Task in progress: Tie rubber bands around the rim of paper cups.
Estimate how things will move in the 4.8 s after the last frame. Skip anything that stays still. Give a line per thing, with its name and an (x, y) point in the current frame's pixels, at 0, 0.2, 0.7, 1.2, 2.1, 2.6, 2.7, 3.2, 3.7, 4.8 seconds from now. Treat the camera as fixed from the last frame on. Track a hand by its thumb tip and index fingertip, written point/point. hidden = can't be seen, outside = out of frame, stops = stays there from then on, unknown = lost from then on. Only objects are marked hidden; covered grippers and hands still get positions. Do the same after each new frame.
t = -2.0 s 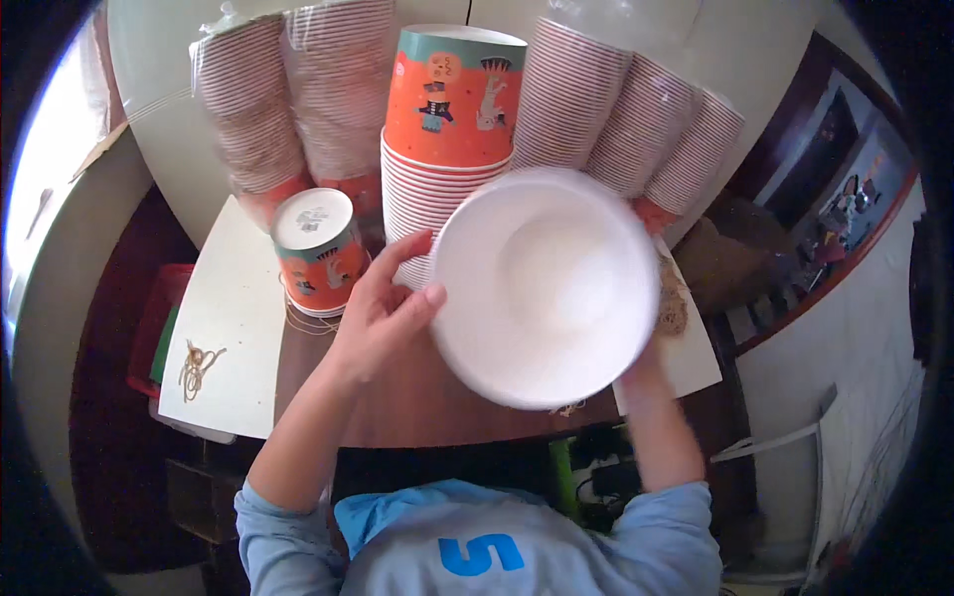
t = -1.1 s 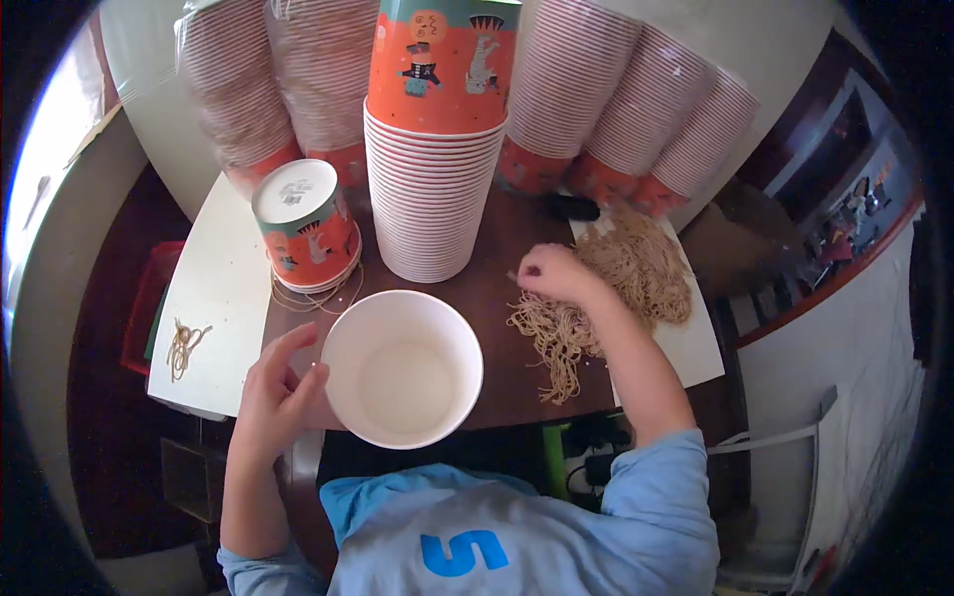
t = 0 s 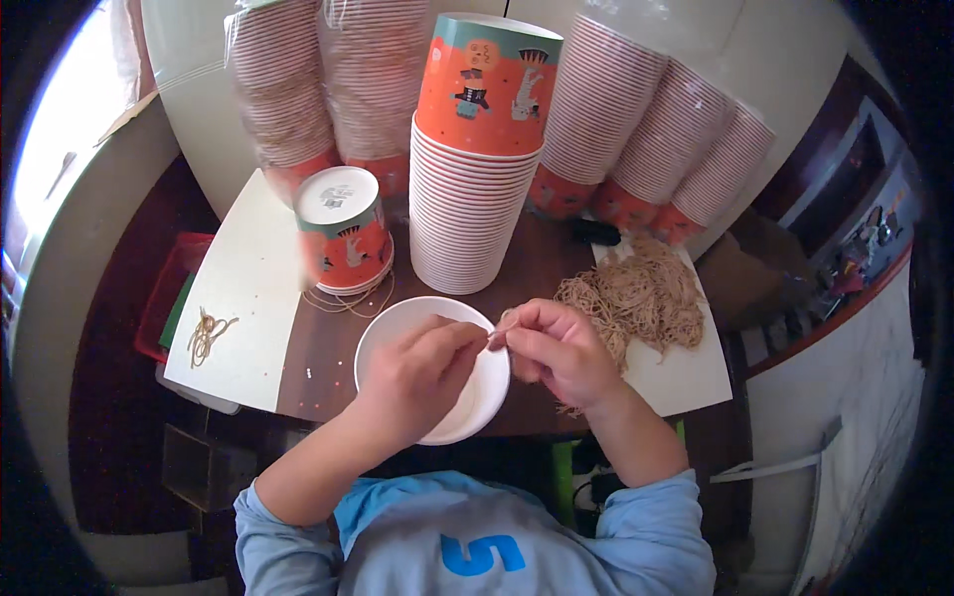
orange paper cup with white interior: (432, 370) (432, 370) (432, 370) (432, 370) (432, 370) (432, 370) (432, 370) (426, 378) (425, 381) (431, 389)
piece of tan twine: (498, 334) (485, 323) (492, 393) (470, 423) (462, 440) (472, 486) (473, 486) (478, 333) (496, 359) (503, 347)
left hand: (476, 350)/(481, 331) (410, 335)/(411, 328) (445, 427)/(449, 415) (430, 433)/(435, 429) (434, 457)/(443, 457) (425, 515)/(441, 503) (424, 516)/(440, 504) (370, 362)/(362, 344) (352, 359)/(369, 333) (374, 353)/(388, 327)
right hand: (511, 337)/(497, 330) (541, 327)/(540, 323) (538, 405)/(524, 321) (452, 431)/(454, 420) (463, 455)/(454, 444) (463, 504)/(461, 496) (464, 506)/(459, 498) (473, 336)/(472, 329) (484, 361)/(489, 360) (490, 354)/(493, 351)

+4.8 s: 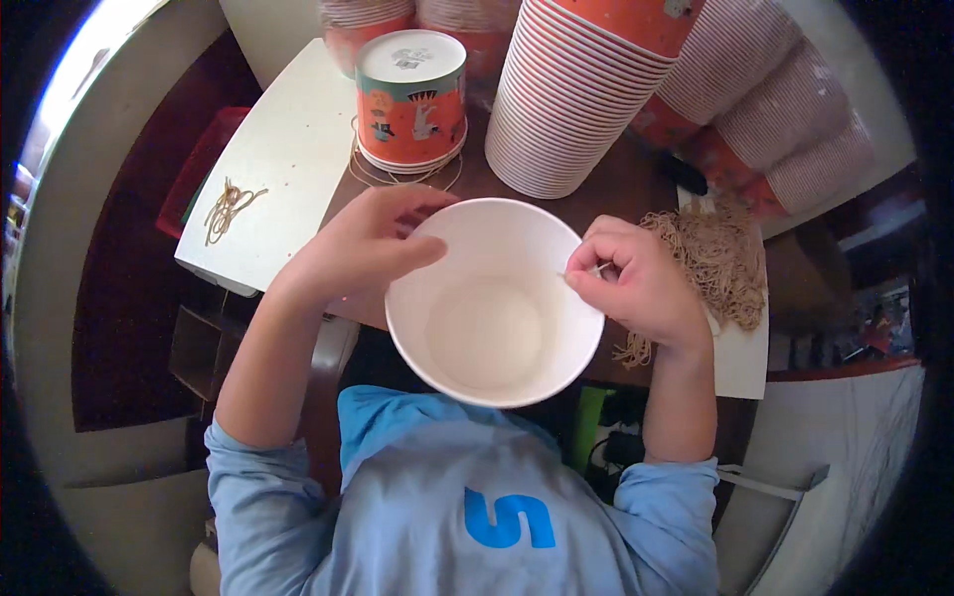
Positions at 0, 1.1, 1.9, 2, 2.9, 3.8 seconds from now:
orange paper cup with white interior: (495, 302) (512, 313) (508, 313) (508, 313) (554, 293) (554, 293)
piece of tan twine: (593, 271) (573, 252) (570, 254) (570, 254) (604, 233) (600, 231)
left hand: (435, 244)/(457, 216) (470, 240)/(470, 237) (476, 241)/(463, 226) (474, 242)/(462, 225) (457, 255)/(465, 250) (463, 256)/(470, 245)
right hand: (576, 276)/(580, 274) (562, 256)/(566, 252) (560, 257)/(564, 254) (561, 256)/(564, 253) (508, 256)/(511, 261) (499, 252)/(498, 254)

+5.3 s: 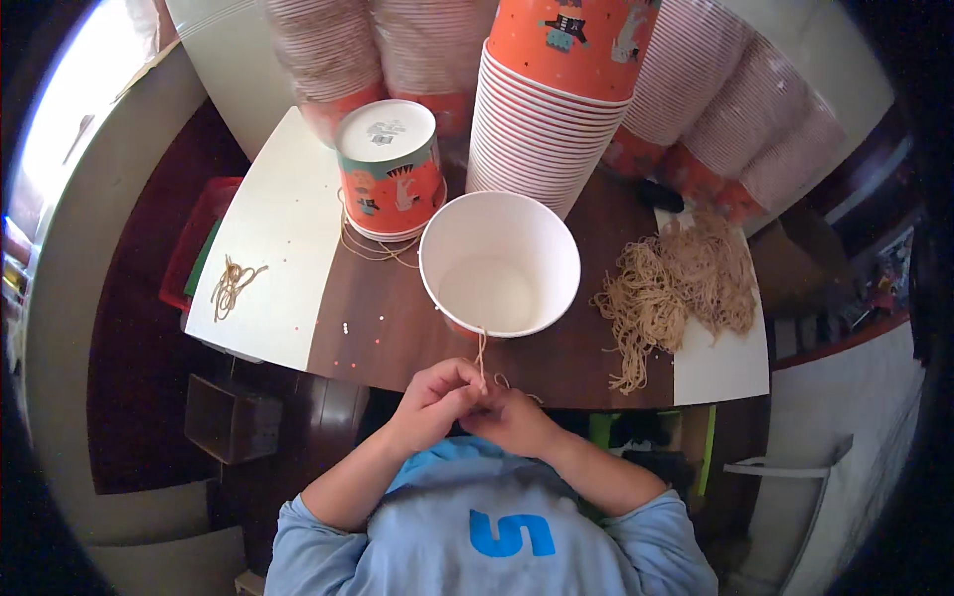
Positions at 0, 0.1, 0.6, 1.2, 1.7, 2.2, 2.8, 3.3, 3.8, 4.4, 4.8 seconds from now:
orange paper cup with white interior: (499, 265) (499, 265) (499, 265) (494, 277) (440, 265) (419, 272) (430, 266) stops
piece of tan twine: (483, 365) (474, 366) (480, 368) (467, 366) (468, 347) (452, 353) (459, 353) (456, 351) (463, 348) stops
left hand: (473, 391)/(477, 393) (466, 389)/(470, 391) (468, 399)/(468, 374) (455, 367)/(455, 356) (460, 354)/(467, 355) (447, 363)/(450, 361) (456, 369)/(450, 351) (452, 372)/(453, 359) (441, 363)/(440, 354) (454, 369)/(448, 351) (463, 361)/(459, 342)
right hand: (465, 426)/(457, 412) (478, 432)/(474, 418) (488, 387)/(489, 376) (489, 373)/(491, 361) (480, 347)/(476, 337) (466, 359)/(454, 347) (475, 346)/(459, 349) (475, 351)/(460, 350) (490, 338)/(480, 331) (475, 346)/(464, 345) (471, 357)/(471, 354)

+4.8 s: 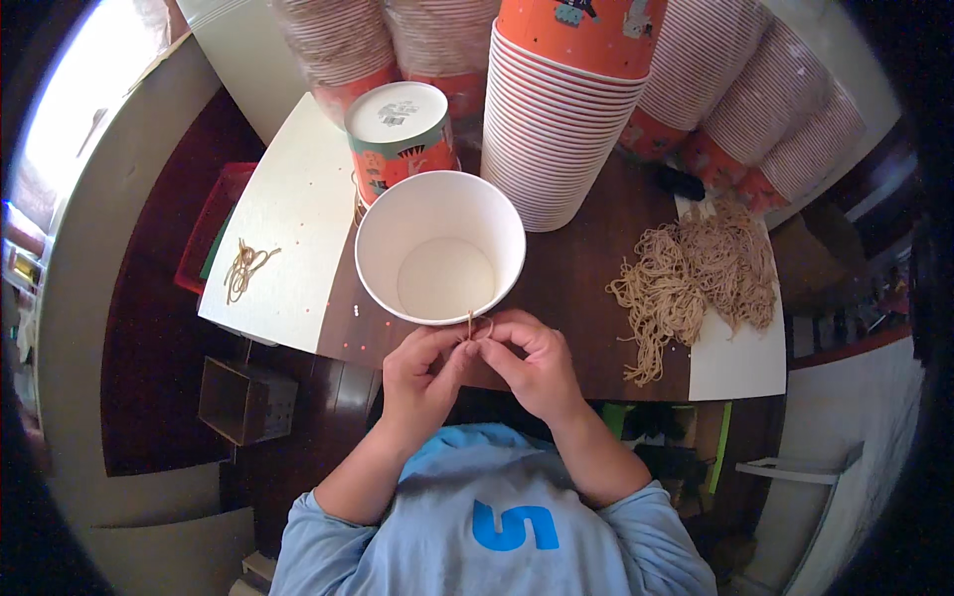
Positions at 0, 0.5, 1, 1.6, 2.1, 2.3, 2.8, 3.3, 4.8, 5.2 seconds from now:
orange paper cup with white interior: (440, 249) (441, 249) (441, 247) (442, 246) (442, 246) (439, 267) (423, 287) (438, 301) (549, 293) (549, 293)
piece of tan twine: (474, 334) (473, 331) (473, 335) (481, 338) (475, 372) (476, 395) (471, 406) (471, 418) (539, 338) (529, 332)
left hand: (472, 347)/(469, 327) (474, 349)/(470, 341) (452, 348)/(456, 344) (465, 348)/(465, 354) (474, 421)/(474, 420) (490, 453)/(492, 450) (474, 454)/(479, 452) (406, 500)/(414, 494) (494, 341)/(496, 362) (488, 321)/(499, 346)
right hand: (481, 342)/(481, 339) (485, 335)/(492, 335) (497, 327)/(500, 326) (503, 318)/(509, 318) (487, 364)/(484, 343) (474, 356)/(474, 346) (465, 412)/(464, 397) (513, 362)/(511, 351) (525, 351)/(517, 245) (508, 338)/(502, 315)

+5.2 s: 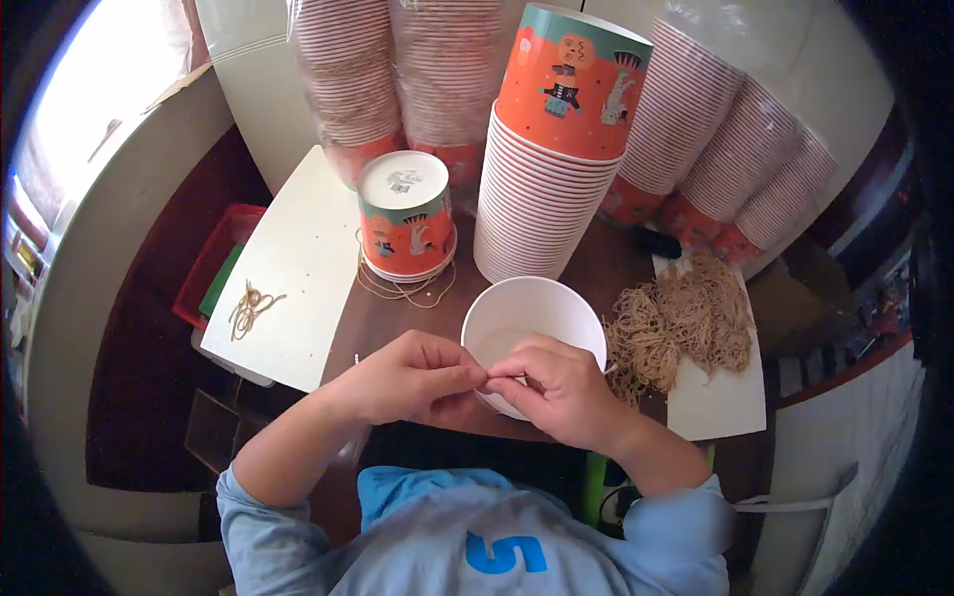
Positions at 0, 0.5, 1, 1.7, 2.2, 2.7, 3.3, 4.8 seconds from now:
orange paper cup with white interior: (534, 347) (534, 347) (534, 347) (510, 373) (507, 392) (541, 383) (539, 390) (546, 348)
piece of tan twine: (514, 380) (499, 394) (563, 383) (542, 370) (536, 388) (573, 391) (516, 352) (518, 384)
left hand: (480, 370)/(488, 392) (483, 389)/(490, 404) (463, 447)/(484, 429) (466, 322)/(466, 315) (474, 326)/(469, 325) (478, 357)/(475, 338) (464, 352)/(473, 350) (441, 425)/(448, 432)
right hand: (497, 385)/(492, 365) (503, 395)/(507, 387) (503, 434)/(503, 426) (536, 320)/(540, 317) (538, 336)/(544, 334) (535, 323)/(540, 320) (507, 352)/(508, 353) (545, 437)/(538, 385)

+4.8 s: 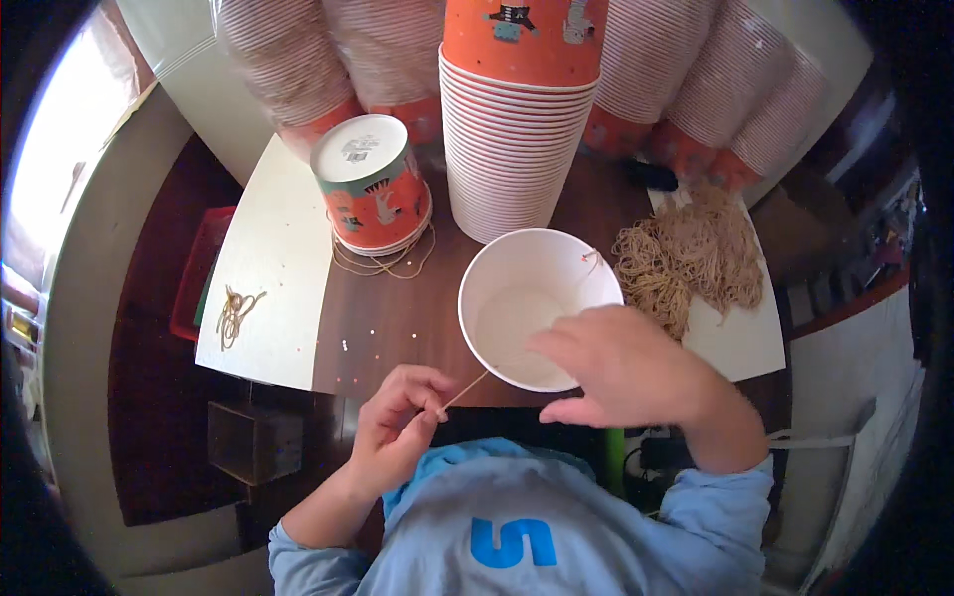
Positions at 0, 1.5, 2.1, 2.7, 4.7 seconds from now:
orange paper cup with white interior: (540, 310) (539, 324) (537, 314) (458, 289) (447, 292)
piece of tan twine: (514, 353) (526, 328) (529, 328) (453, 321) (449, 320)
left hand: (436, 409)/(444, 416) (464, 408)/(464, 403) (462, 408)/(458, 398) (455, 395)/(447, 389) (448, 393)/(443, 391)
right hand: (550, 411)/(536, 353) (495, 395)/(497, 387) (498, 415)/(496, 406) (475, 389)/(463, 378) (480, 366)/(465, 363)

